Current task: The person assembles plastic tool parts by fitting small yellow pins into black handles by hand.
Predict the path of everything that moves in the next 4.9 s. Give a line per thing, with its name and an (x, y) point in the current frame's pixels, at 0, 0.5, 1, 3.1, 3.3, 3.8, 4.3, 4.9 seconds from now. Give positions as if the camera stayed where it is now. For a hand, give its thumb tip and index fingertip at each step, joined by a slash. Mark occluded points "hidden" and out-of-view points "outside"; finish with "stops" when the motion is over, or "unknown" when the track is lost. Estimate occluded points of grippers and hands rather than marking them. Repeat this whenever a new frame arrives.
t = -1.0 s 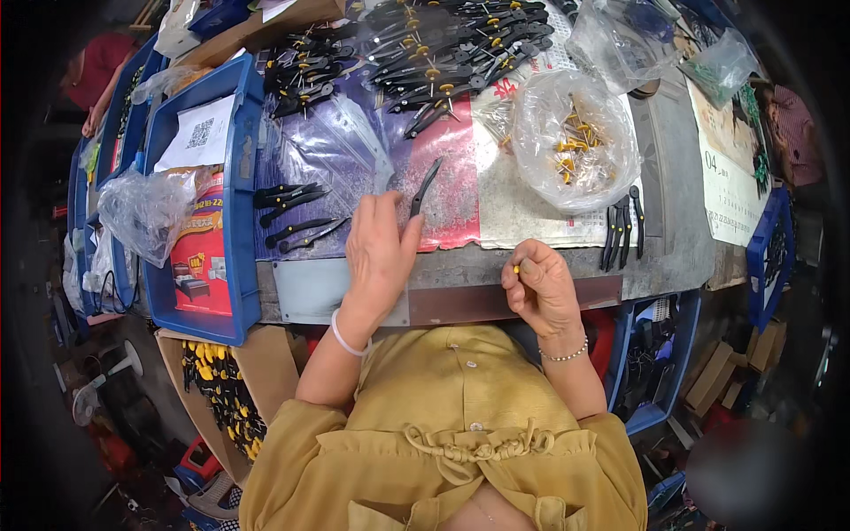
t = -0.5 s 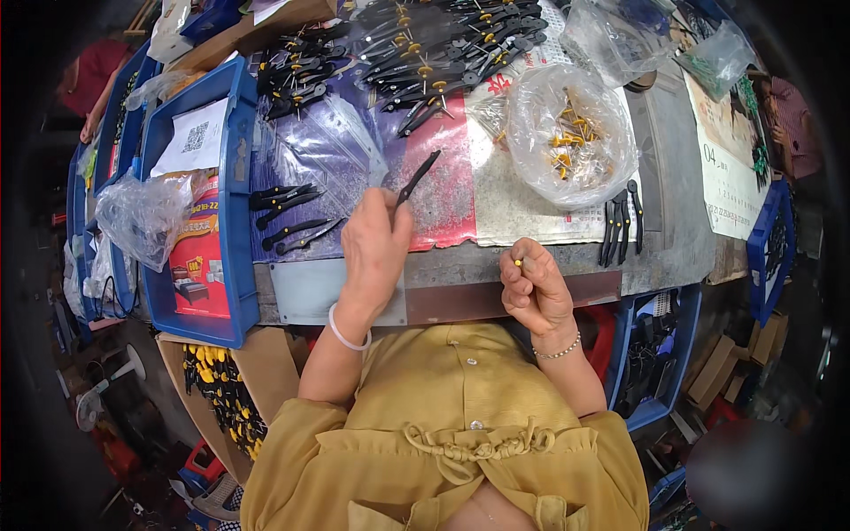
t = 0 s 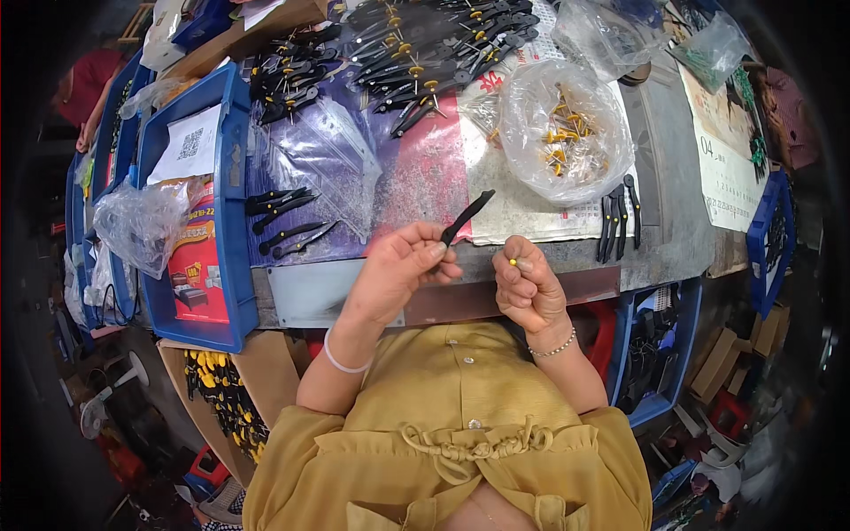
black plastic tool handle: (460, 222) (474, 243) (477, 244) (484, 247) (484, 246) (484, 247) (484, 251) (484, 255)
small yellow pin: (513, 262) (513, 260) (520, 260) hidden (485, 263) (481, 263) (483, 264) hidden
left hand: (437, 244)/(441, 236) (465, 269)/(476, 252) (466, 268)/(476, 255) (473, 272)/(483, 252) (474, 271)/(481, 250) (471, 274)/(474, 254) stops
right hand: (522, 262)/(514, 255) (524, 261)/(513, 248) (527, 259)/(518, 248) (495, 268)/(493, 259) (493, 272)/(493, 259) (489, 271)/(500, 248) stops

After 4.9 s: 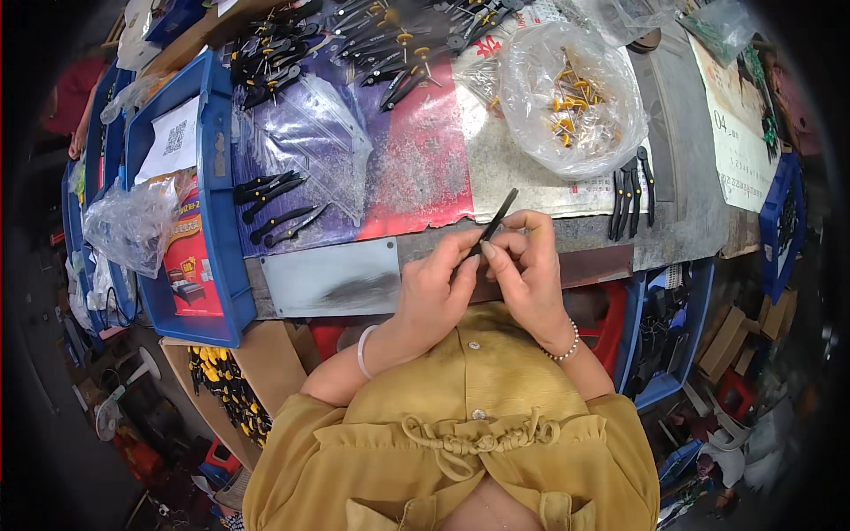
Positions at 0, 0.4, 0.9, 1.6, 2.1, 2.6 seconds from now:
black plastic tool handle: (487, 234) (500, 260) (486, 272) (482, 260) (482, 253) (485, 261)
left hand: (471, 260)/(474, 232) (486, 277)/(499, 272) (473, 270)/(493, 281) (475, 280)/(489, 266) (470, 279)/(476, 255) (463, 275)/(461, 266)
right hand: (491, 250)/(505, 227) (506, 242)/(499, 242) (490, 249)/(486, 243) (480, 236)/(491, 234) (490, 244)/(485, 231) (501, 255)/(500, 239)

